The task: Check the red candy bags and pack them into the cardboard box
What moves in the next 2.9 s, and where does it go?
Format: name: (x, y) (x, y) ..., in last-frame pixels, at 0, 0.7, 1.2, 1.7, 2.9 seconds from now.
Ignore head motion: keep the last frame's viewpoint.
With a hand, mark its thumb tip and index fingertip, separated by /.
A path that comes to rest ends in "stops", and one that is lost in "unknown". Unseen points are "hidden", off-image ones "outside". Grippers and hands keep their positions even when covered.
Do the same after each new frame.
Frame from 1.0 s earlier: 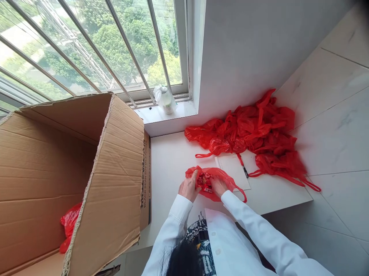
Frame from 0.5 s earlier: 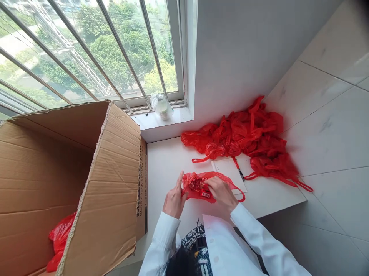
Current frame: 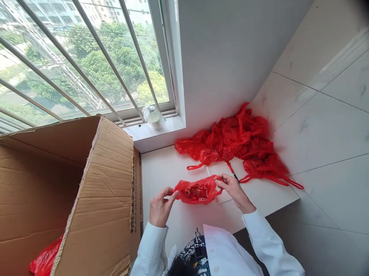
red plastic candy bag: (198, 191) (185, 188) (182, 189) (187, 199) (190, 202)
left hand: (177, 191)/(176, 197) (180, 204)/(181, 203) (191, 194)/(183, 176) (193, 185)/(194, 190) (184, 193)/(189, 194)
right hand: (217, 182)/(215, 182) (205, 185)/(197, 178) (193, 185)/(186, 184) (187, 187)/(183, 184) unknown

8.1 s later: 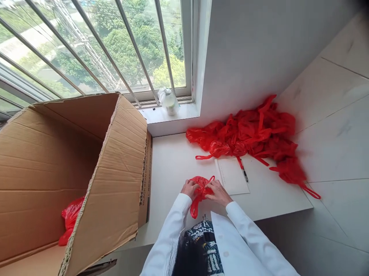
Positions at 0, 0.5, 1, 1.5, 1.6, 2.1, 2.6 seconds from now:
red plastic candy bag: (200, 189) (196, 184) (189, 188) (192, 186) (192, 186) (193, 184) (189, 190)
left hand: (197, 194)/(200, 188) (186, 184)/(186, 187) (183, 196)/(187, 185) (176, 182)/(177, 180) (184, 185)/(181, 179) (174, 175)/(178, 177) (175, 185)/(177, 177)
right hand: (206, 194)/(205, 190) (210, 179)/(208, 181) (201, 196)/(193, 182) (208, 181)/(202, 177) (206, 181)/(201, 178) (215, 179)/(213, 177) (202, 179)/(197, 181)

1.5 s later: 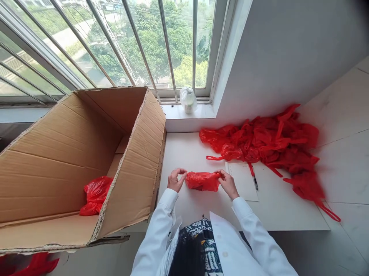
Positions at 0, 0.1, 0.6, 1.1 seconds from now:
left hand: (188, 174)/(189, 173) (195, 179)/(193, 173) (187, 167)/(190, 171) (189, 176)/(191, 170)
right hand: (218, 179)/(213, 174) (217, 179)/(211, 175) (225, 179)/(224, 176) (217, 174)/(211, 175)

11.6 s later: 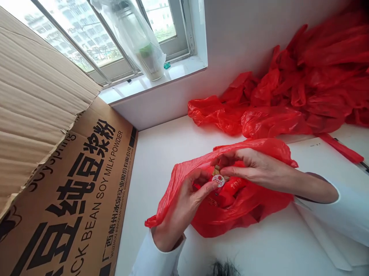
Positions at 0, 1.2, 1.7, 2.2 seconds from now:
red candy with round white label: (218, 180) (215, 175) (214, 174) (209, 169)
left hand: (219, 177)/(221, 182) (216, 178)/(220, 175) (219, 183)/(218, 173) (211, 175)/(208, 170)

